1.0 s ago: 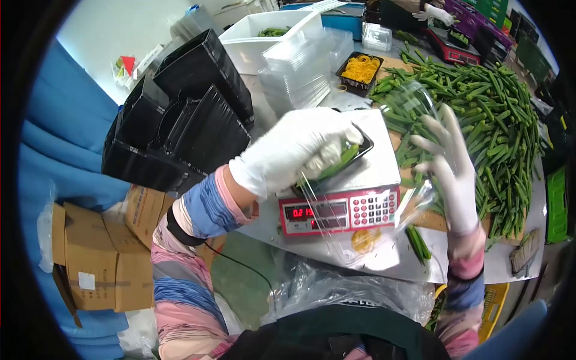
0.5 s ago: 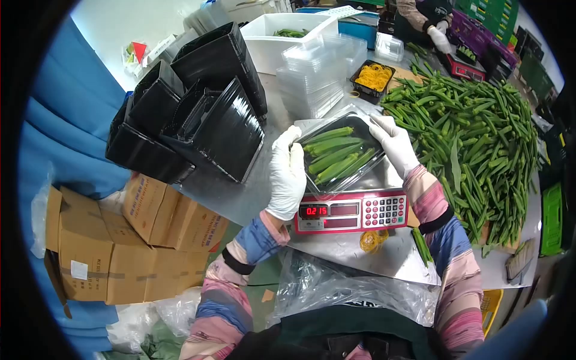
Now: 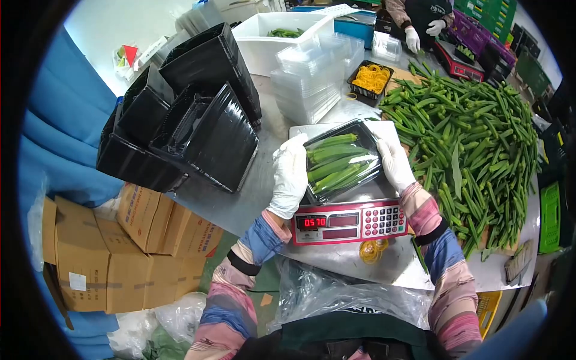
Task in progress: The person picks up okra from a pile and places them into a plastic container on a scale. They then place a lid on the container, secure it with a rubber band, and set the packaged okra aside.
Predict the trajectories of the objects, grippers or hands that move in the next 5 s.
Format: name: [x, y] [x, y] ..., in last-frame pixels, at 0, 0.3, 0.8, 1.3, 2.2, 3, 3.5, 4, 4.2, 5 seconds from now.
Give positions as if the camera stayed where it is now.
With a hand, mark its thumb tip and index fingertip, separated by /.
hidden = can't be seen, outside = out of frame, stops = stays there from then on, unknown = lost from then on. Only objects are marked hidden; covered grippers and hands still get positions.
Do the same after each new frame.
black plastic tray of okra: [340, 163] [340, 163] [340, 163] [340, 163] [340, 163] [354, 179] [362, 199] [346, 264] [349, 274] [332, 242]
clear plastic lid: [340, 159] [347, 160] [354, 157] [354, 163] [354, 171] [359, 180] [370, 206] [352, 272] [357, 283] [334, 252]
left hand: [301, 151]/[305, 140] [312, 144]/[316, 134] [354, 190]/[323, 135] [348, 191]/[320, 134] [299, 194]/[301, 191] [350, 214]/[331, 146] [344, 212]/[340, 184] [310, 289]/[321, 271] [340, 295]/[343, 281] [320, 277]/[328, 265]
right hand: [379, 144]/[374, 136] [389, 154]/[386, 143] [366, 141]/[369, 124] [380, 141]/[381, 123] [400, 191]/[399, 187] [381, 156]/[382, 138] [414, 207]/[412, 184] [398, 250]/[390, 238] [397, 253]/[390, 236] [405, 249]/[405, 242]

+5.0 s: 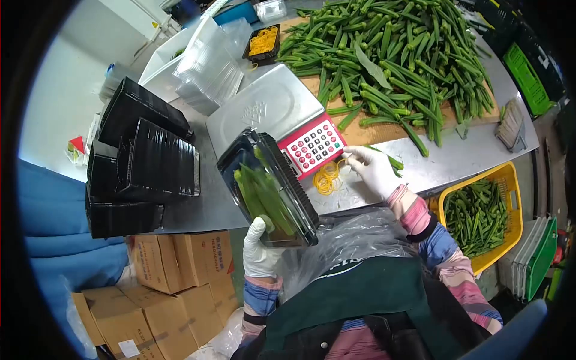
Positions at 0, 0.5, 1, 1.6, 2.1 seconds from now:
black plastic tray of okra: [270, 189] [300, 211] [304, 208] [355, 234] [326, 245]
clear plastic lid: [262, 193] [290, 214] [293, 212] [352, 238] [325, 247]
left hand: [259, 221]/[267, 209] [276, 238]/[284, 233] [273, 235]/[288, 228] [320, 234]/[327, 195] [293, 248]/[307, 224]
right hand: [349, 162]/[345, 155] [326, 178]/[328, 183] [328, 187]/[328, 184] [372, 120]/[338, 128] [425, 284]/[395, 259]

